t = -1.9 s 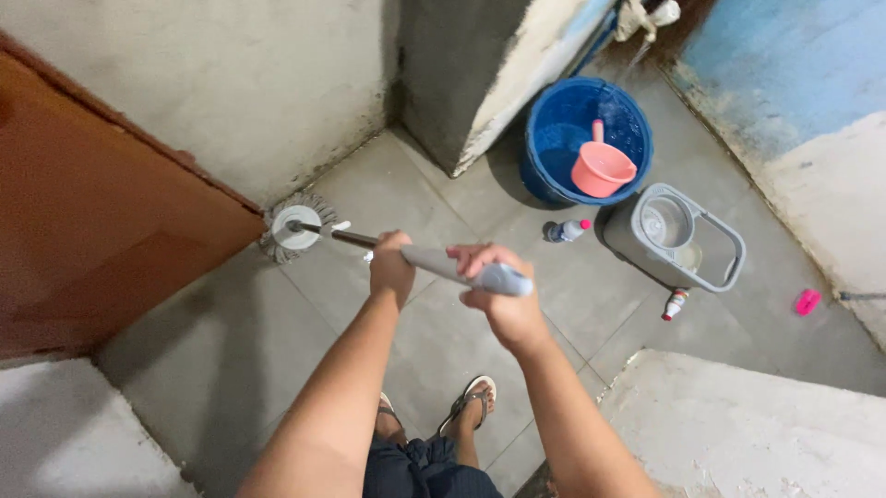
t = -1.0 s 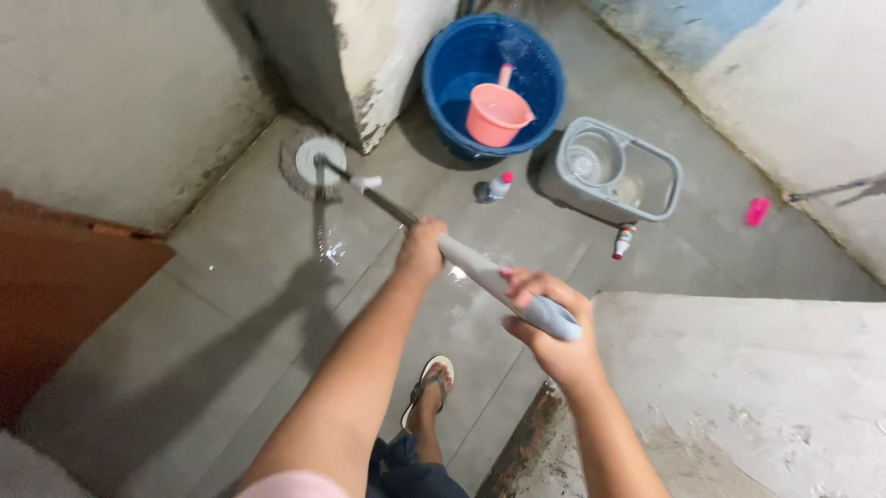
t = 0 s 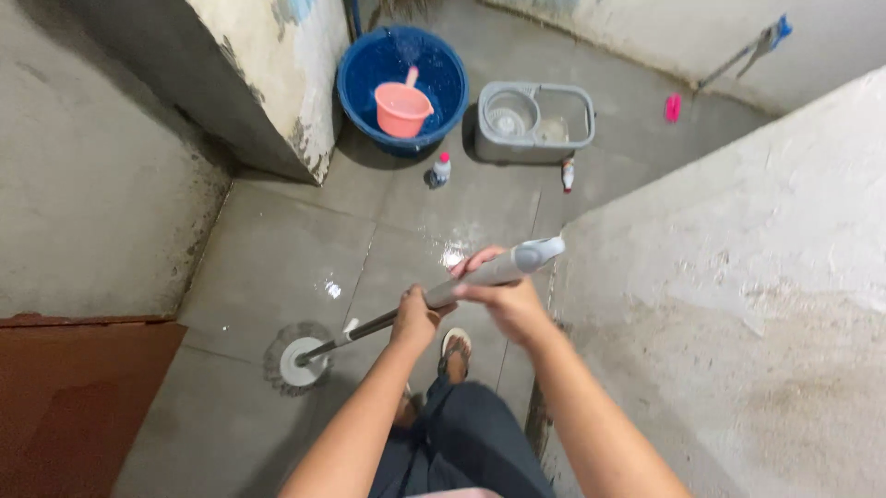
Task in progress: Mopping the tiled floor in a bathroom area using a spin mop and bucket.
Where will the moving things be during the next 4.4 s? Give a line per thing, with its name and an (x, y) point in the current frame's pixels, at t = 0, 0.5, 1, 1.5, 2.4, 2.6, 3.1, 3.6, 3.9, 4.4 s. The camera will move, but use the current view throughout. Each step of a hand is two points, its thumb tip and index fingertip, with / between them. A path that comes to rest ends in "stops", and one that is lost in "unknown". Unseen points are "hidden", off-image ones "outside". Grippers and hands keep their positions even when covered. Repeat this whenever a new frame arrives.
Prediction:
spin mop with gray and steel handle: (385, 321) (486, 269) (555, 248) (720, 247) (688, 104) (649, 75) (563, 26) outside outside outside
left hand: (458, 304)/(430, 294) (531, 272)/(531, 270) (591, 269)/(587, 247) (635, 262)/(639, 242) (627, 140)/(631, 125) (598, 131)/(589, 124) (587, 20)/(574, 27) outside outside (642, 54)/(620, 59)
right hand: (471, 293)/(482, 265) (586, 295)/(607, 273) (643, 290)/(673, 278) outside (788, 72)/(839, 32) (750, 21)/outside (647, 92)/(651, 80) (628, 87)/(619, 81) (596, 150)/(592, 146) outside

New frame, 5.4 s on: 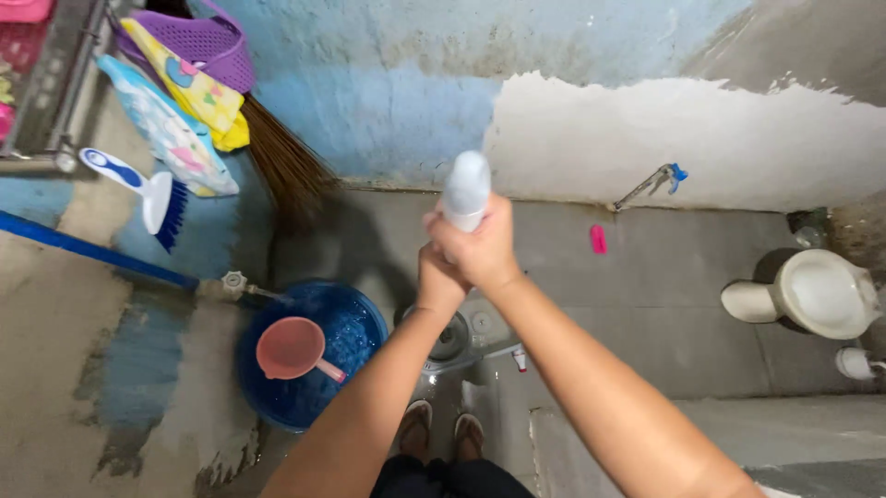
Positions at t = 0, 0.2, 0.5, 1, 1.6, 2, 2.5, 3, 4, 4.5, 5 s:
spin mop with gray and steel handle: (460, 221) (467, 253) (442, 299) (389, 250) (368, 233) (381, 234) (384, 224) (435, 243) (455, 319) (459, 309) (465, 344)
left hand: (479, 249)/(470, 231) (494, 257)/(481, 223) (470, 284)/(464, 279) (422, 266)/(418, 266) (417, 232)/(420, 246) (426, 227)/(428, 244) (423, 248)/(416, 244) (457, 265)/(437, 237) (473, 320)/(462, 304) (473, 325)/(467, 298) (484, 343)/(479, 324)
right hand: (428, 221)/(439, 221) (438, 210)/(450, 211) (406, 241)/(428, 230) (474, 351)/(468, 338) (423, 311)/(418, 294) (410, 262)/(407, 263) (431, 275)/(429, 255) (424, 193)/(422, 158) (423, 337)/(431, 326) (434, 335)/(440, 324) (435, 349)/(446, 344)

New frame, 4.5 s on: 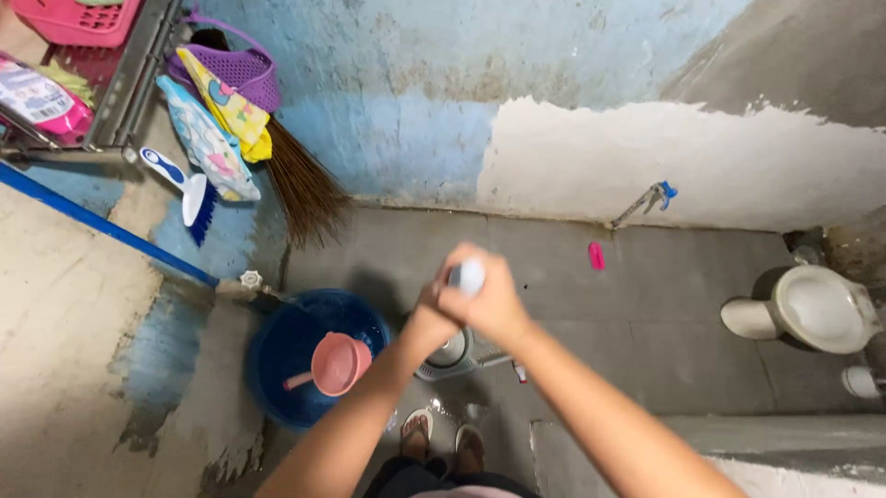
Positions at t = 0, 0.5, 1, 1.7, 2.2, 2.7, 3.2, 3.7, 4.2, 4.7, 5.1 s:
spin mop with gray and steel handle: (461, 281) (465, 314) (423, 317) (396, 234) (384, 229) (470, 199) (473, 205) (494, 234) (561, 286) (432, 362) (238, 491)
white faucet knob: (251, 279) (251, 279) (251, 279) (230, 225) (216, 228) (216, 242) stops
left hand: (472, 304)/(467, 279) (481, 319)/(478, 303) (415, 363)/(398, 329) (255, 252)/(227, 255) (269, 274)/(267, 255) (487, 234)/(484, 192) (486, 221)/(488, 216) (480, 289)/(483, 261) (512, 307)/(506, 293) (407, 409)/(403, 402) (283, 489)/(272, 483)
right hand: (439, 293)/(445, 284) (439, 309)/(449, 304) (416, 331)/(417, 320) (376, 236)/(385, 228) (365, 232)/(375, 226) (453, 156)/(478, 142) (445, 188)/(461, 179) (573, 125)/(586, 120) unknown

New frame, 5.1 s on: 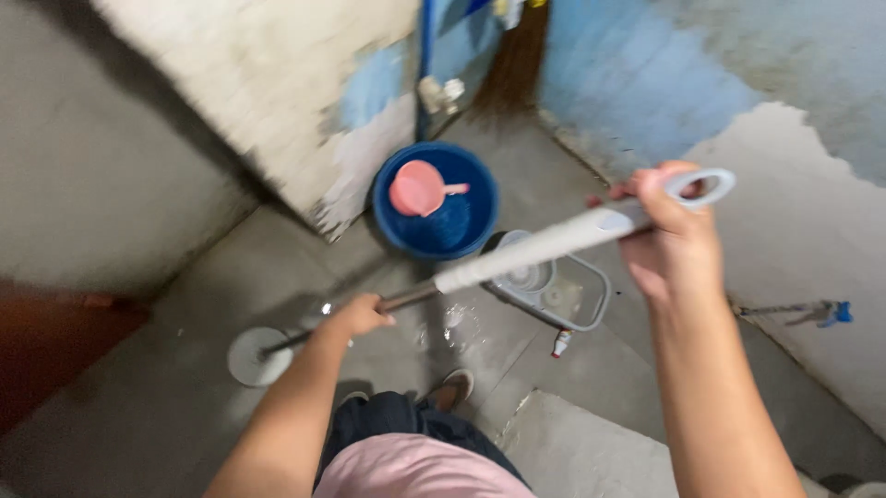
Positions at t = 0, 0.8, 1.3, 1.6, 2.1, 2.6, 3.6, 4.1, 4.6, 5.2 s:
spin mop with gray and steel handle: (413, 295) (238, 387) (257, 389) (305, 335) (288, 320) (324, 310) (323, 349) (409, 333) (522, 366) (575, 346)
left hand: (392, 324)/(382, 315) (292, 368)/(294, 368) (317, 393)/(318, 393) (366, 359)/(361, 358) (338, 335)/(340, 334) (375, 334)/(372, 333) (377, 335)/(376, 335) (455, 347)/(446, 344) (564, 391)/(560, 391) (541, 336)/(552, 307)
right hand: (645, 183)/(664, 178) (266, 407)/(252, 399) (305, 483)/(312, 432) (363, 479)/(358, 404) (323, 423)/(331, 372) (347, 427)/(361, 373) (400, 418)/(386, 383) (474, 441)/(465, 397) (593, 491)/(583, 449) (606, 381)/(628, 359)

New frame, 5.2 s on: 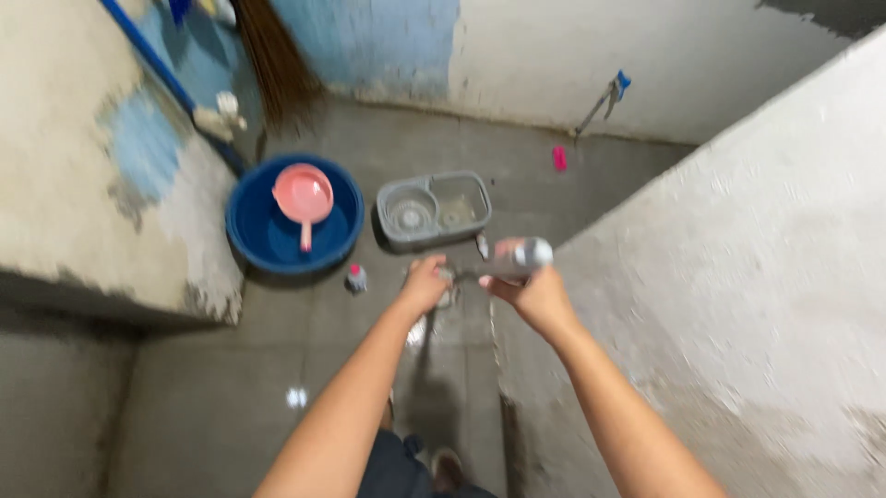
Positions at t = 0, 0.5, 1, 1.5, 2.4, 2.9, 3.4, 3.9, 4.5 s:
spin mop with gray and steel handle: (468, 275) (515, 240) (540, 198) (484, 204) (617, 354) (617, 392) (626, 399) (610, 366) (630, 356)
gray spin mop bucket: (433, 210) (433, 210) (433, 210) (433, 210) (486, 301) (497, 329) (509, 374) (502, 360) (514, 353)
left hand: (449, 285)/(444, 255) (505, 280)/(505, 235) (516, 231)/(521, 212) (462, 236)/(459, 225) (577, 390)/(560, 372) (554, 394)/(557, 369) (479, 273)/(468, 267) (430, 284)/(421, 281) (409, 283)/(400, 282)
right hand: (487, 288)/(496, 258) (621, 158)/(643, 152) (740, 129)/(774, 131) (524, 160)/(541, 171) (715, 307)/(736, 322) (736, 388)/(752, 406) (693, 376)/(699, 383) (669, 336)/(678, 340) (626, 367)/(637, 398)

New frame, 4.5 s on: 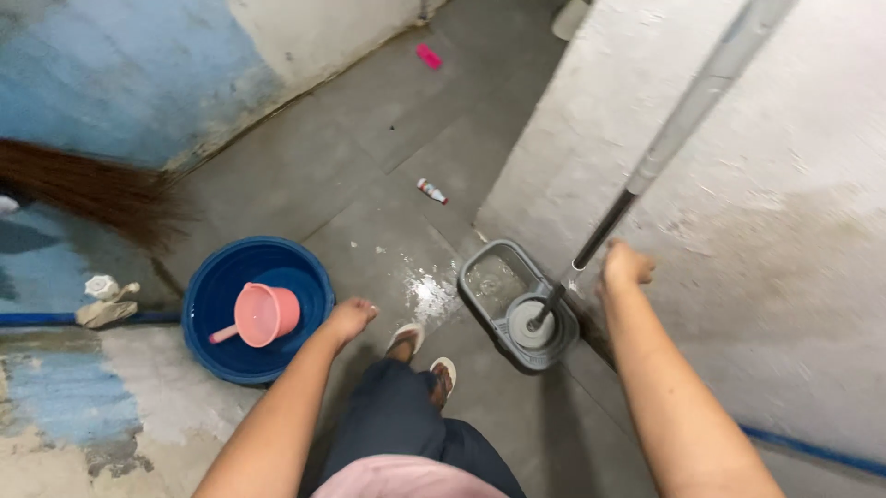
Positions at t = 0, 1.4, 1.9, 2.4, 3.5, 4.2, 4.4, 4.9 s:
spin mop with gray and steel handle: (609, 224) (464, 176) (487, 163) (576, 226) (694, 319) stops
gray spin mop bucket: (518, 306) (518, 306) (518, 306) (518, 306) (519, 260) (508, 238) stops
bottle with pink cap and blue label: (350, 337) (350, 337) (350, 337) (350, 337) (350, 337) (339, 249) (333, 248) (405, 228)
large blue plastic basin: (259, 310) (259, 310) (259, 310) (259, 310) (259, 310) (234, 243) (219, 246) (236, 252)
left hand: (376, 312)/(369, 315) (410, 264)/(411, 266) (471, 172)/(456, 169) (565, 195)/(570, 179) (461, 253)/(458, 232) (313, 276)/(300, 267) (298, 275)/(284, 268) (261, 303)/(243, 306)
right hand: (611, 239)/(640, 256) (512, 269)/(520, 250) (522, 237)/(526, 235) (538, 258)/(547, 249) (518, 289)/(537, 302) (345, 284)/(335, 268) (349, 269)/(340, 269) (421, 244)/(422, 234)

